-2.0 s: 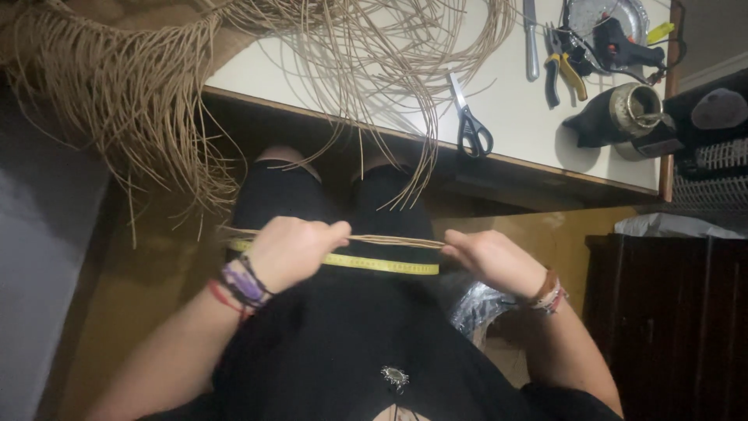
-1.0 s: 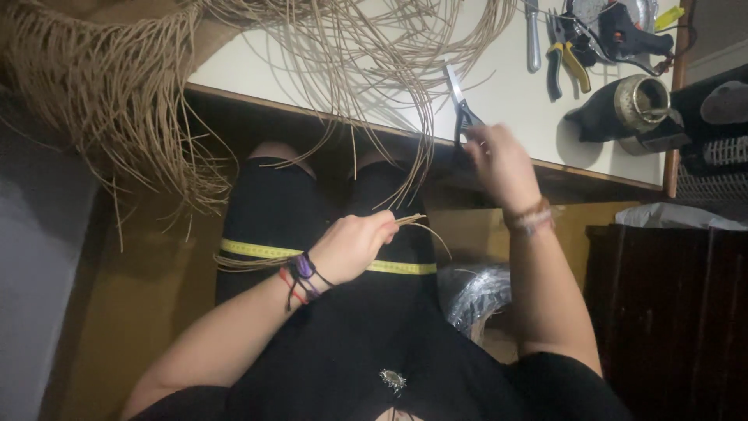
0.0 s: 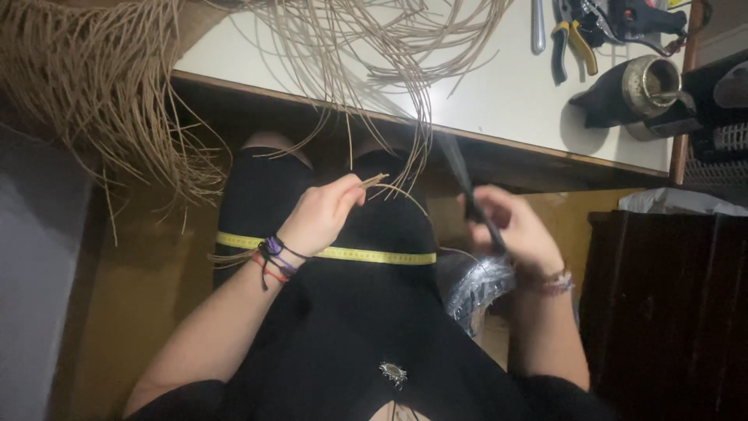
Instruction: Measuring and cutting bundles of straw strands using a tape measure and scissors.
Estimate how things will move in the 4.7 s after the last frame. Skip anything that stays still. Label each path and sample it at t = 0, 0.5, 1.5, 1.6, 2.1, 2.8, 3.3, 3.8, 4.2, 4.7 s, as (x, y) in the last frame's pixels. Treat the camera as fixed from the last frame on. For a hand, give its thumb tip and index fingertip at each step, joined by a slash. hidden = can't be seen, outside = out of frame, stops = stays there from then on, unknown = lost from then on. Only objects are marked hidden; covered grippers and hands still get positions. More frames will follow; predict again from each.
black-handled scissors: (470, 196) (410, 227) (496, 100) stops
yellow tape measure: (330, 253) (330, 253) (330, 253) (330, 253) (330, 253) (330, 253) (330, 253) (330, 253) (338, 235) (339, 257)
bundle of cut straw strands: (316, 219) (309, 229) (333, 243) (335, 242) (343, 235) (312, 124) outside hidden hidden hidden
long straw strand length: (420, 206) (434, 218) (437, 230) (442, 227) (462, 206) (490, 177) (450, 171) (416, 166) (392, 162) (402, 206)
left hand: (357, 192)/(360, 202) (372, 218)/(370, 219) (387, 237)/(413, 229) (390, 235)/(416, 229) (405, 171)/(430, 147) (296, 155)/(300, 181) outside (305, 115)/(302, 127) (283, 227)/(276, 224) (310, 259)/(311, 256)
right hand: (459, 233)/(457, 203) (403, 259)/(394, 243) (497, 131)/(507, 122) (482, 130)/(485, 119) (378, 235)/(367, 239) (538, 132)/(539, 121) (460, 89)/(443, 17) (439, 121)/(450, 128) (412, 176)/(413, 180) (420, 231)/(422, 226)

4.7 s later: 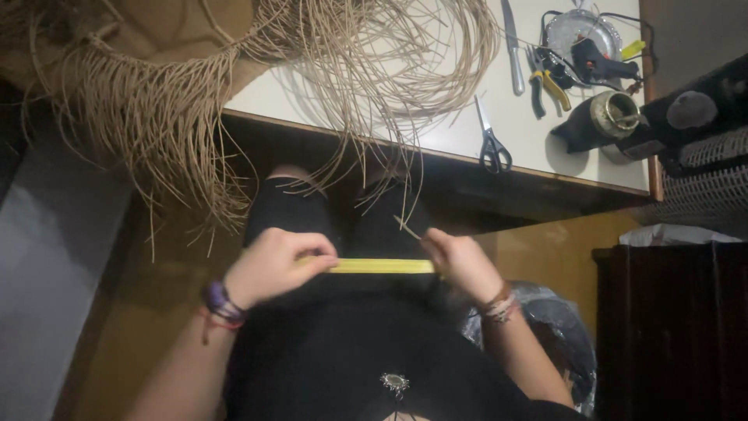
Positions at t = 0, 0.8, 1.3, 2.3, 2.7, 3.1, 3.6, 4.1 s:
yellow tape measure: (356, 265) (297, 281) (303, 273) (355, 256) (370, 254) (371, 247) (371, 245) (332, 235)
long straw strand length: (409, 229) (371, 252) (377, 246) (413, 236) (370, 247) (373, 243) (373, 241) (339, 232)
left hand: (334, 261)/(334, 260) (388, 300)/(388, 294) (392, 289)/(391, 285) (320, 251)/(329, 250) (362, 252)/(362, 228) (368, 246)/(371, 232) (356, 234)/(360, 226) (257, 199)/(256, 193)
right hand: (425, 250)/(427, 247) (389, 264)/(382, 270) (394, 259)/(389, 261) (422, 249)/(421, 248) (386, 264)/(385, 272) (386, 259)/(384, 262) (388, 253)/(379, 244) (422, 276)/(421, 273)

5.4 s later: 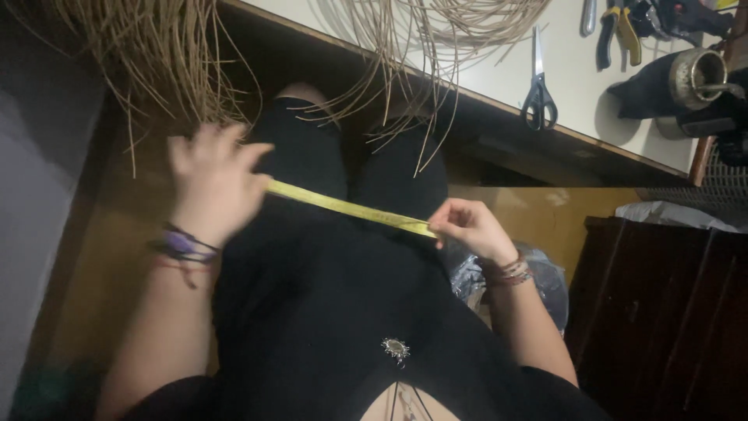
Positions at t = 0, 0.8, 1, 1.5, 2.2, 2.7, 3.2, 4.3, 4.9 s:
yellow tape measure: (339, 206) (377, 206) (370, 207) (385, 212) (335, 207) (383, 221) (387, 219) (424, 231) (344, 209)
long straw strand length: (351, 207) (385, 206) (370, 225) (387, 208) (337, 216) (391, 218) (394, 214) (444, 220) (440, 202)
left hand: (267, 177)/(266, 151) (286, 177)/(281, 178) (323, 188)/(330, 177) (383, 208)/(376, 209) (418, 232)/(414, 232) (380, 217)/(373, 225) (381, 215)/(373, 221) (423, 232)/(431, 244) (460, 200)/(450, 205)
right hand: (430, 229)/(428, 223) (485, 243)/(483, 239) (462, 236)/(462, 233) (467, 239)/(467, 235) (428, 239)/(427, 233) (468, 239)/(464, 235) (456, 235)/(451, 229) (521, 232)/(515, 225) (459, 200)/(459, 199)

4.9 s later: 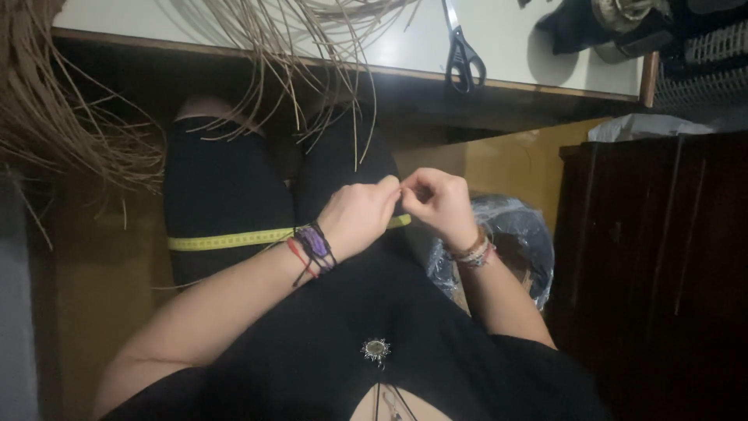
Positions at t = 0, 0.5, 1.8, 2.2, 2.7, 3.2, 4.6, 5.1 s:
black-handled scissors: (458, 42) (457, 39) (366, 206) (366, 216) (413, 38) (413, 57) stops
long straw strand length: (380, 199) (379, 163) (341, 193) (331, 199) (352, 221) (327, 168) (288, 204) (307, 242)
left hand: (397, 194)/(391, 200) (365, 171)/(367, 188) (345, 197)/(354, 207) (330, 224)/(328, 246) (344, 240)/(332, 256) (309, 173)/(315, 173) (167, 169)/(48, 128) (294, 241)/(285, 246)
right hand: (400, 191)/(401, 189) (472, 72)/(480, 49) (356, 252)/(359, 218) (368, 265)/(362, 246) (425, 76)/(430, 58) (369, 175)/(351, 180) (336, 218)/(337, 231) (358, 241)/(359, 248)

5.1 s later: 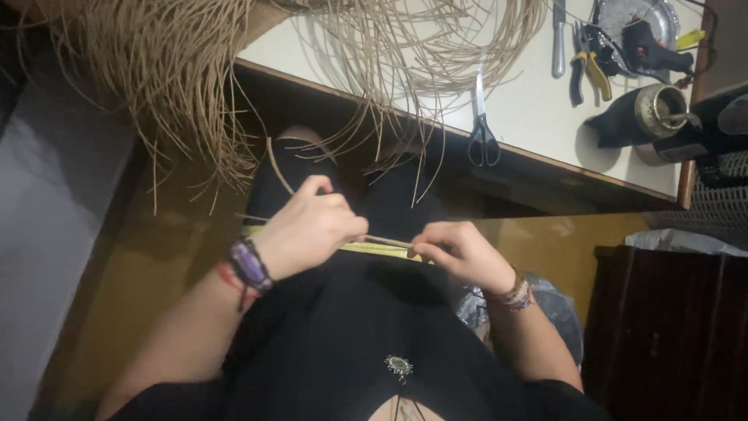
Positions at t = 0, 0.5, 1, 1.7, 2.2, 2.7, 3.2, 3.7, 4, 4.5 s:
black-handled scissors: (482, 122) (482, 122) (482, 122) (482, 122) (482, 122) (482, 122) (482, 122) (481, 121) (491, 140) (440, 224)
long straw strand length: (372, 239) (340, 201) (376, 220) (400, 234) (388, 243) (362, 229) (380, 237) (398, 189) (393, 185) (402, 189)
left hand: (364, 233)/(353, 238) (267, 206)/(258, 214) (363, 218)/(363, 219) (392, 236)/(393, 236) (387, 245)/(383, 199) (337, 223)/(347, 223) (416, 240)/(408, 236) (392, 193)/(389, 208) (389, 188)/(387, 203) (401, 188)/(394, 201)
right hand: (414, 248)/(412, 255) (453, 240)/(450, 248) (449, 232)/(446, 236) (431, 244)/(435, 252) (424, 249)/(432, 255) (456, 249)/(458, 254) (415, 238)/(422, 238) (474, 159)/(496, 130) (487, 174)/(500, 154) (425, 270)/(417, 239)

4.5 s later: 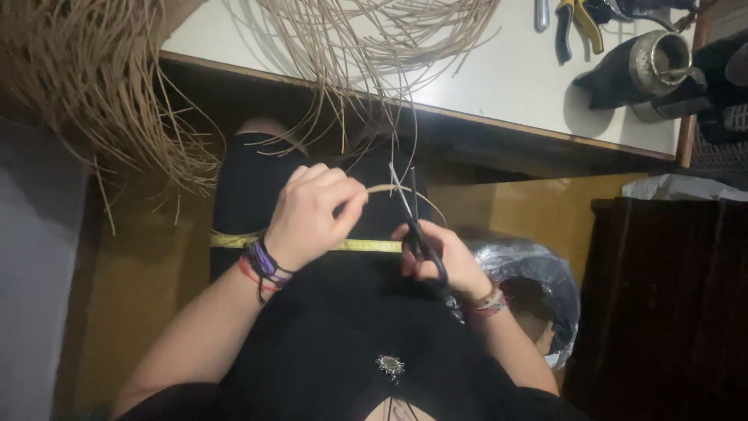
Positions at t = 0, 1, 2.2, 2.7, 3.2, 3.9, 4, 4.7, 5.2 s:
black-handled scissors: (413, 226) (423, 198) (445, 79) stops
long straw strand length: (368, 191) (371, 216) (365, 177) (367, 181) (365, 198) (353, 200) (351, 198) (340, 238) (354, 227)
left hand: (365, 190)/(360, 203) (365, 225)/(366, 242) (355, 176)/(376, 172) (364, 183)/(381, 187) (365, 172)/(381, 172) (332, 163)/(357, 171) (322, 162)/(349, 169) (264, 178)/(183, 127) (320, 236)/(332, 233)
right hand: (404, 272)/(395, 236) (418, 241)/(408, 207) (372, 198)/(358, 206) (364, 203)/(355, 195) (370, 202)/(362, 215) (367, 212)/(355, 219) (365, 213)/(357, 220) (391, 245)/(404, 255) (424, 231)/(422, 235)

